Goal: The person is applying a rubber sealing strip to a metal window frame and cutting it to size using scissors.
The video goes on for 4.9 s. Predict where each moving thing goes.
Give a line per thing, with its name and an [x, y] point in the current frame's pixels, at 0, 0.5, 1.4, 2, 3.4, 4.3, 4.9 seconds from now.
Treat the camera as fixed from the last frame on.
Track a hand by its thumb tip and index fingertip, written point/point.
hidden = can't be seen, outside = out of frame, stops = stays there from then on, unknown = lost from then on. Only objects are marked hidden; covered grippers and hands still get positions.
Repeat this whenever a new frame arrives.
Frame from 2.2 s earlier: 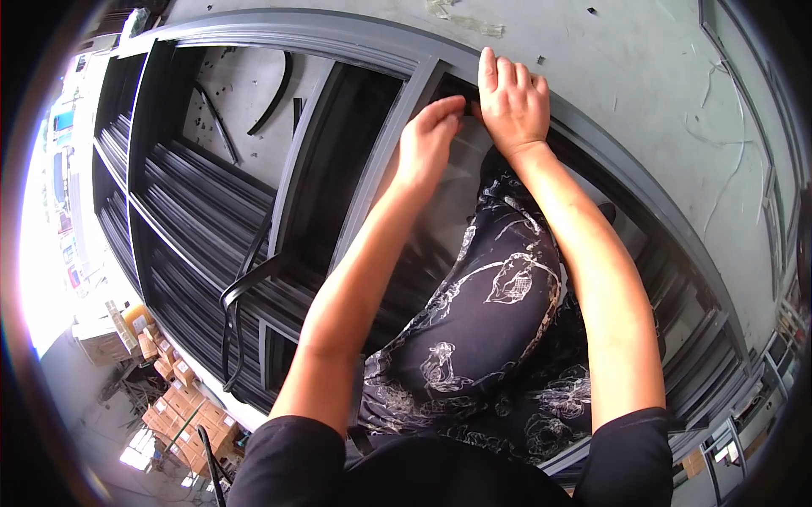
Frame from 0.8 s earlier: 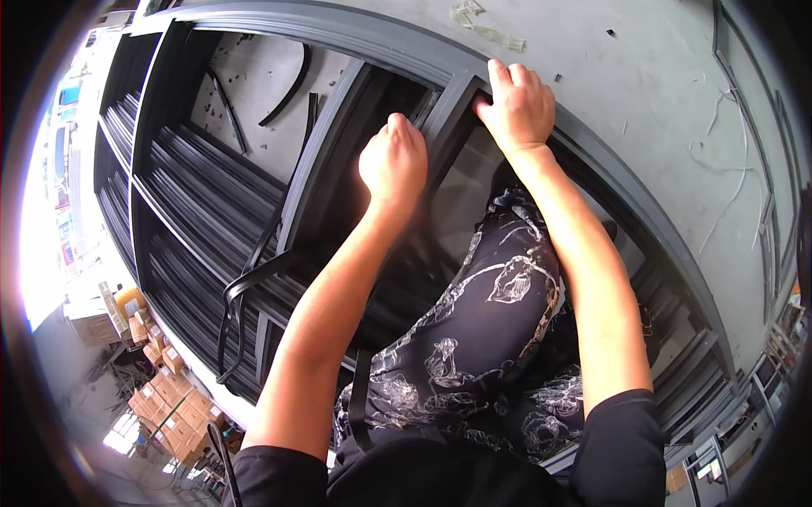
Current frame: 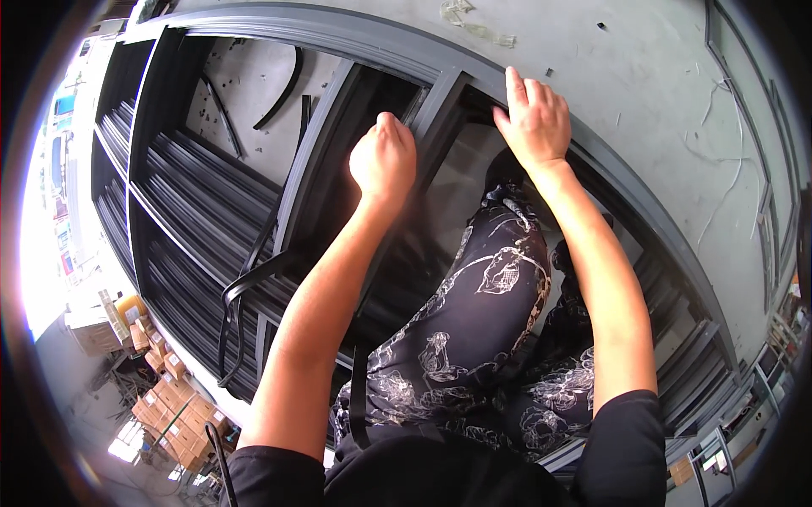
left hand: [400, 123]/[393, 132] [399, 120]/[393, 129] [398, 120]/[390, 126] [389, 115]/[382, 123] [378, 113]/[369, 118] stops
right hand: [501, 110]/[511, 75] [559, 142]/[559, 105] [513, 101]/[515, 76] [628, 197]/[633, 173] [559, 154]/[579, 127] [621, 201]/[631, 175] [544, 139]/[552, 107]

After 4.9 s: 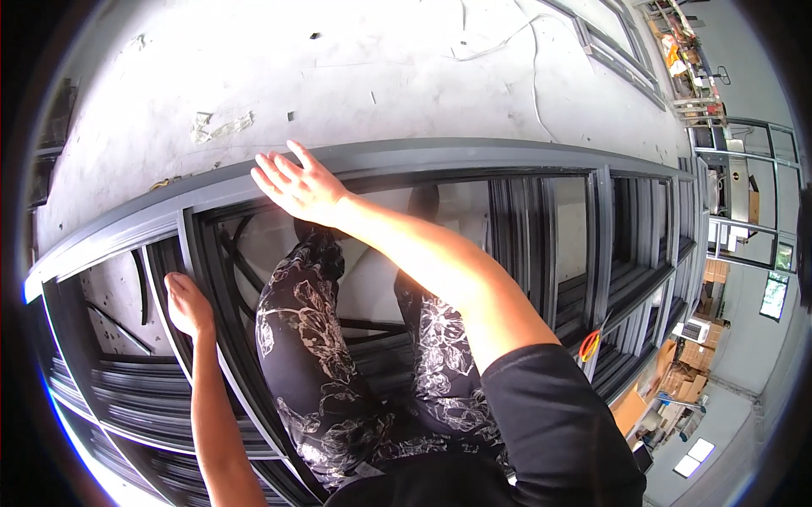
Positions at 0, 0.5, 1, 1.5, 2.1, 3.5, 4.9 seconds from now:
orange and yellow scissors: [590, 343] [600, 338] [610, 333] [595, 341] [591, 352] [590, 338] [300, 313]
black rubber sealing strip: hidden hidden hidden hidden hidden [275, 325] [258, 445]
left hand: [176, 276]/[178, 277] [169, 271]/[170, 272] [152, 266]/[155, 269] [196, 327]/[202, 334] [199, 344]/[206, 355] [294, 331]/[285, 327] [227, 405]/[234, 395]
right hand: [278, 195]/[259, 169] [496, 166]/[481, 140] [585, 320]/[590, 319] [599, 343]/[601, 338] [583, 352]/[584, 354] [580, 340]/[584, 341] [322, 270]/[319, 227]

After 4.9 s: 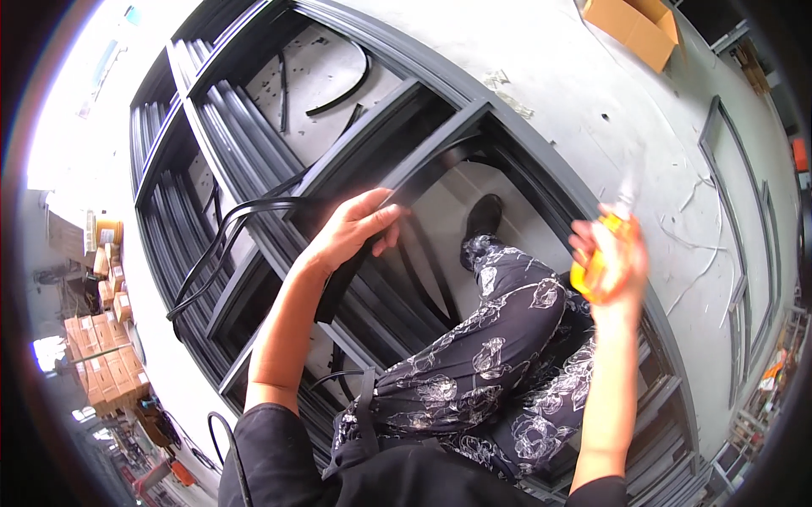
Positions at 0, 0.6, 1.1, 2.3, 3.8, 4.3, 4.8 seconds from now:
orange and yellow scissors: [615, 223] [445, 175] [464, 164] [554, 171] [515, 166] stops
black rubber sealing strip: [359, 257] [385, 241] [438, 192] [405, 259] [424, 271] stops
left hand: [399, 209]/[404, 214] [371, 281]/[362, 267] [399, 232]/[399, 225] [443, 155]/[437, 166] [458, 157]/[444, 169] stops
right hand: [601, 228]/[606, 213] [426, 168]/[440, 176] [431, 165]/[452, 163] [536, 159]/[540, 166] [497, 166]/[512, 180] stops

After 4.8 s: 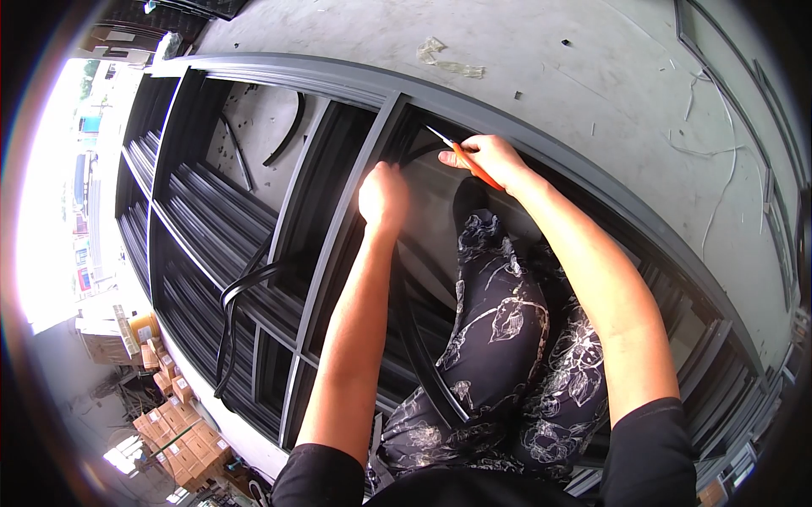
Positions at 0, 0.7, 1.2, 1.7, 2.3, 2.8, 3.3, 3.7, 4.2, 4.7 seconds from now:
orange and yellow scissors: [462, 155] [460, 152] [473, 146] [574, 277] [574, 330] [582, 342] [596, 376] [590, 375] stops
black rubber sealing strip: [402, 298] [400, 299] [412, 274] [445, 196] [461, 250] [472, 271] [459, 351] [451, 358] [448, 357] [448, 364]
left hand: [397, 165]/[388, 180] [397, 165]/[388, 181] [400, 151]/[399, 155] [458, 200]/[470, 206] [475, 265]/[481, 270] [484, 284]/[485, 295] [491, 326]/[500, 345] [478, 329]/[496, 347] [475, 324]/[486, 349] [481, 331]/[493, 355]
right hand: [439, 163]/[462, 166] [440, 159]/[468, 165] [445, 161]/[464, 159] [543, 318]/[567, 267] [548, 374]/[572, 322] [556, 382]/[577, 341] [570, 413]/[584, 372] [563, 416]/[579, 372] stops

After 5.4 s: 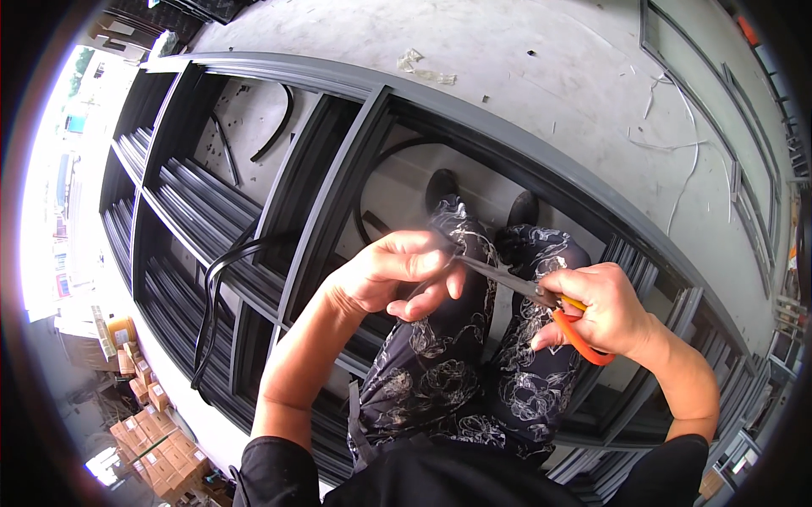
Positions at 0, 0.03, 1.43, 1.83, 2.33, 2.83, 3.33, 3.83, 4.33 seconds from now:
orange and yellow scissors: [549, 300] [552, 301] [581, 334] [613, 334] [495, 243] [350, 193] [374, 195] [367, 192] [374, 190]
black rubber sealing strip: [419, 284] [418, 286] [457, 324] [433, 312] [403, 295] [317, 214] [349, 225] [350, 217] [354, 224]
left hand: [431, 248]/[448, 290] [429, 247]/[445, 289] [455, 340]/[435, 359] [430, 331]/[418, 353] [435, 259]/[441, 292] [317, 95]/[325, 99] [378, 127]/[373, 105] [376, 125]/[356, 111] [377, 124]/[354, 117]
right hand: [535, 348]/[550, 299] [539, 348]/[555, 300] [588, 388]/[580, 333] [619, 383]/[613, 332] [476, 283]/[476, 249] [332, 193]/[346, 189] [366, 184]/[376, 188] [360, 177]/[360, 188] [365, 182]/[369, 195]

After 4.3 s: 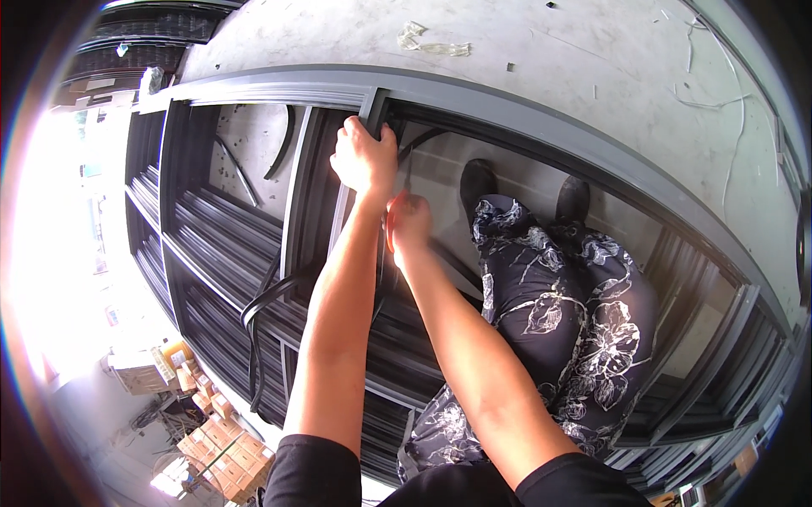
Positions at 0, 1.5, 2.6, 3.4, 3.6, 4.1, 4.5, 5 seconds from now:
orange and yellow scissors: [400, 200] [405, 181] [441, 141] [454, 137] [453, 144] [454, 140] [425, 83] [379, 88]
black rubber sealing strip: [383, 247] [386, 213] [389, 185] [381, 181] [381, 175] [381, 176] [377, 175] [384, 169]
left hand: [384, 128]/[355, 125] [377, 226]/[375, 218] [384, 180]/[385, 191] [384, 183]/[384, 190] [383, 176]/[383, 188] [382, 173]/[375, 184] stops
right hand: [387, 195]/[395, 206] [389, 181]/[400, 180] [437, 151]/[437, 127] [454, 146]/[441, 125] [451, 145]/[454, 136] [467, 150]/[459, 129] [437, 86]/[437, 80] [380, 92]/[384, 82]

